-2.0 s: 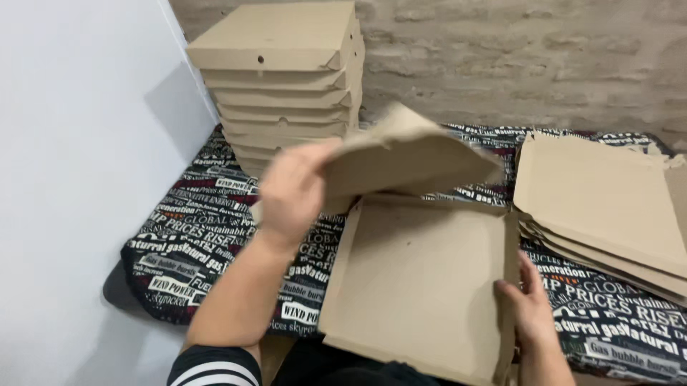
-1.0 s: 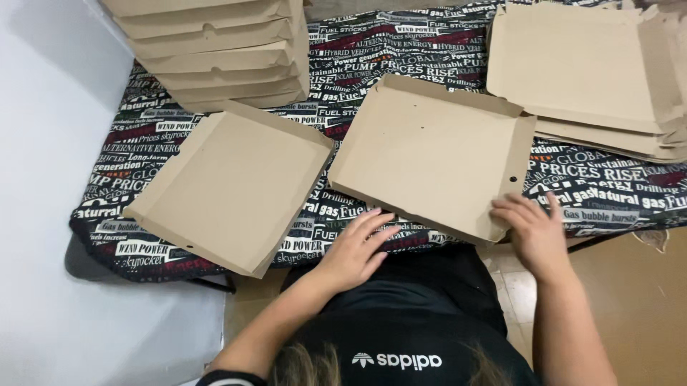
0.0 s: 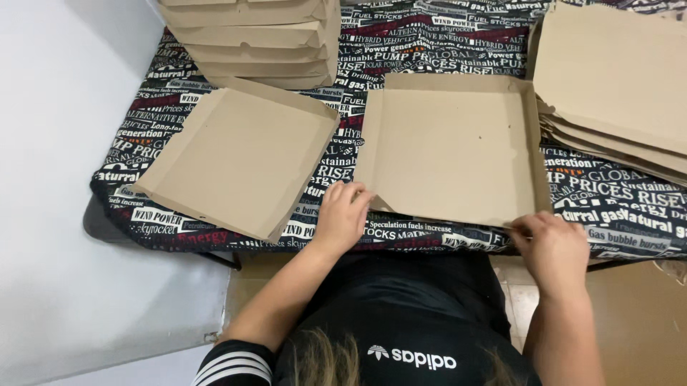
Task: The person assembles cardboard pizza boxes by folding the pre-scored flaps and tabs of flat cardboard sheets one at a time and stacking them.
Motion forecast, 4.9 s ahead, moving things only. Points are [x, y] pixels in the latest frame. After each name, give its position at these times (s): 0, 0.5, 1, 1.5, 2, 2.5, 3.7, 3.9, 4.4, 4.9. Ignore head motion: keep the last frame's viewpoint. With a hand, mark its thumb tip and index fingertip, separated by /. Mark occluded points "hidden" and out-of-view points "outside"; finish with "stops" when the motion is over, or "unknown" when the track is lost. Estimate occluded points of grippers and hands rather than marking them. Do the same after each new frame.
brown cardboard pizza box half: [451, 152] [410, 185] [430, 167] [456, 163] [448, 159] [462, 137] [628, 87] stops
brown cardboard pizza box half: [242, 158] [242, 158] [242, 158] [242, 158] [242, 158] [242, 158] [430, 146] [444, 144] [438, 148] [422, 174]
left hand: [370, 208]/[377, 199] [330, 211]/[342, 220] [391, 237]/[398, 235] [398, 243]/[401, 237] [378, 239]/[376, 231] [349, 195]/[339, 168] [363, 213]/[367, 192] [388, 227]/[391, 219] [373, 218]/[375, 217] [364, 222]/[372, 226]
right hand: [505, 234]/[511, 229] [478, 258]/[480, 230] [416, 269]/[420, 258] [418, 238]/[424, 237] [454, 233]/[455, 223] [561, 185]/[549, 166] [454, 216]/[461, 215] [421, 218]/[432, 215] [497, 222]/[506, 212] [429, 263]/[421, 253]

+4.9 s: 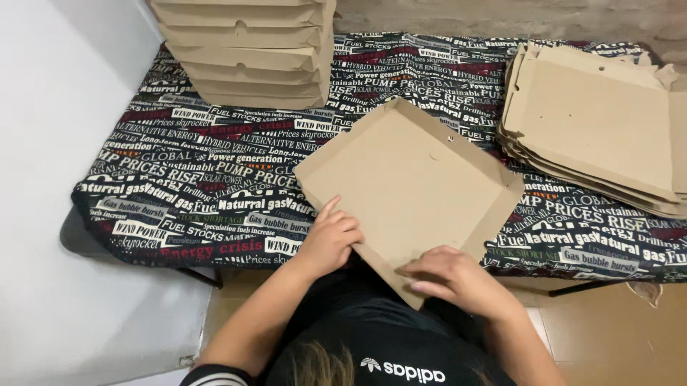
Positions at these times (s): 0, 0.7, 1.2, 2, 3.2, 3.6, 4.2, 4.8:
brown cardboard pizza box half: [408, 193] [402, 168] [411, 191] [407, 180] outside [635, 31] [537, 97] [537, 97]
brown cardboard pizza box half: hidden hidden hidden hidden outside outside outside [451, 157]
left hand: [352, 238]/[359, 242] [321, 227]/[331, 202] [336, 228]/[340, 231] [352, 228]/[363, 220] [343, 145]/[348, 129] outside outside [464, 216]/[486, 202]
right hand: [414, 278]/[406, 269] [452, 255]/[454, 248] [460, 258]/[461, 235] [421, 250]/[427, 248] [656, 207]/[666, 182] unknown

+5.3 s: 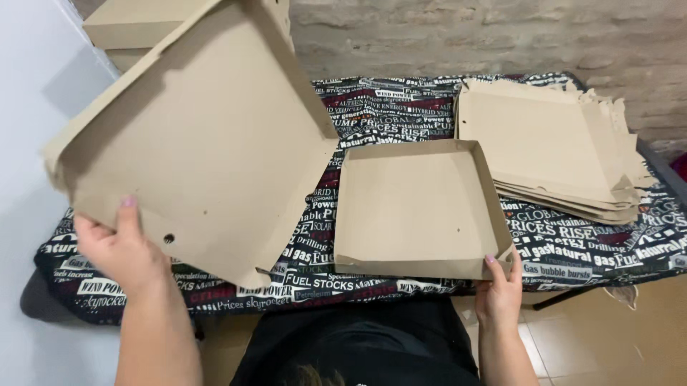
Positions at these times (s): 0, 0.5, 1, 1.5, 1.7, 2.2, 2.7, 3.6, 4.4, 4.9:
brown cardboard pizza box half: [199, 145] [187, 234] stops
brown cardboard pizza box half: [416, 209] [391, 199] [346, 205] [366, 203] [367, 204] [376, 222] [402, 220] [362, 229] [397, 225] [387, 218]
left hand: [130, 200]/[105, 191] [236, 258]/[216, 236] [275, 276]/[273, 257] [298, 263]/[302, 261] [301, 261]/[304, 261] [342, 298]/[359, 282] [350, 296]/[351, 290] [323, 283]/[327, 289] [337, 294]/[342, 289] [313, 270]/[319, 271]
right hand: [488, 257]/[508, 241] [432, 293]/[433, 267] [382, 265]/[386, 263] [406, 263]/[416, 260] [416, 265]/[426, 262] [374, 317]/[378, 308] [382, 291]/[387, 287] [389, 321]/[386, 302] [427, 297]/[435, 289] [423, 296]/[428, 293]

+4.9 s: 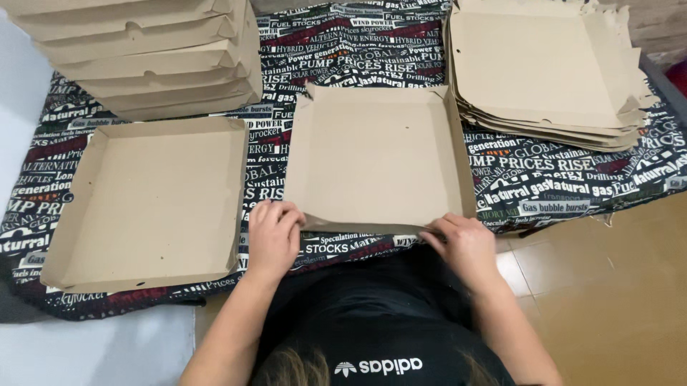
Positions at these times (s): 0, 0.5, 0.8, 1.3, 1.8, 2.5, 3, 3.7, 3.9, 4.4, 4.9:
brown cardboard pizza box half: [150, 204] [150, 204] [150, 204] [150, 204] [138, 194] [297, 177] [366, 145] [358, 148] [356, 149] [355, 157] [383, 148]
brown cardboard pizza box half: [378, 159] [360, 163] [387, 156] [394, 154] [523, 35] [471, 80] stops
left hand: [303, 224]/[310, 224] [324, 233]/[331, 230] [352, 245]/[353, 239] [342, 249]/[340, 251] [261, 215]/[241, 187] [292, 276]/[319, 261] [346, 235]/[353, 216] [334, 246]/[333, 241] [331, 247]/[329, 243] [337, 236]/[353, 233] [343, 241]/[346, 236]
right hand: [421, 237]/[426, 233] [400, 238]/[405, 233] [382, 234]/[387, 231] [402, 237]/[396, 236] [563, 143]/[565, 142] [485, 139]/[481, 106] [421, 207]/[417, 193] [402, 216]/[406, 209] [414, 209]/[421, 202] [386, 249]/[390, 245] [388, 235]/[394, 230]

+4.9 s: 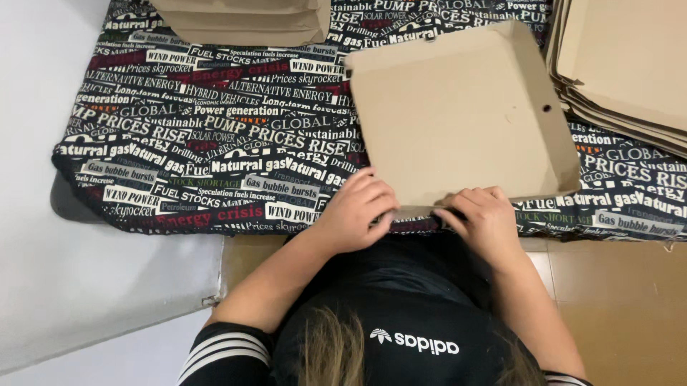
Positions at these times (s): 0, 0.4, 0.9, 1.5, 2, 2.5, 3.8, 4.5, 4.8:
brown cardboard pizza box half: [459, 118] [464, 121] [450, 114] [447, 128] [463, 118] [443, 124] [685, 39] stops
brown cardboard pizza box half: hidden hidden hidden hidden hidden hidden outside outside [479, 94]
left hand: [387, 209]/[392, 205] [388, 212]/[391, 207] [364, 180]/[378, 172] [368, 185]/[378, 185] [395, 215]/[399, 208] [396, 215]/[395, 210] outside [467, 83]/[461, 84] [482, 163]/[469, 170]
right hand: [435, 213]/[443, 209] [471, 211]/[480, 201] [474, 211]/[489, 209] [463, 223]/[467, 219] [439, 206]/[444, 204] [500, 191]/[473, 176] unknown

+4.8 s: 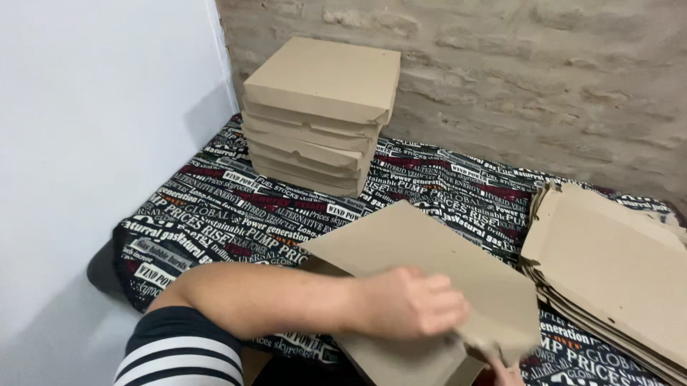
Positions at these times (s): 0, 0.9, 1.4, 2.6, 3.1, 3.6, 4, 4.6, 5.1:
brown cardboard pizza box half: [435, 268] [286, 225] [278, 250] stops
brown cardboard pizza box half: [413, 359] [466, 283] [448, 277] [426, 291] [432, 319] [431, 308] [439, 364] [428, 285] [442, 310]
left hand: [457, 309]/[449, 313] [338, 304]/[350, 271] [377, 313]/[380, 320] [385, 356]/[407, 348] [357, 310]/[355, 310] [358, 351]/[375, 363] [323, 348]/[327, 363] [409, 385]/[431, 359] [367, 327]/[372, 337]
right hand: [493, 379]/[479, 346] [534, 342]/[558, 333] [454, 385]/[464, 367] outside outside/[504, 376] outside [546, 381]/[531, 336] [430, 374]/[426, 367] outside

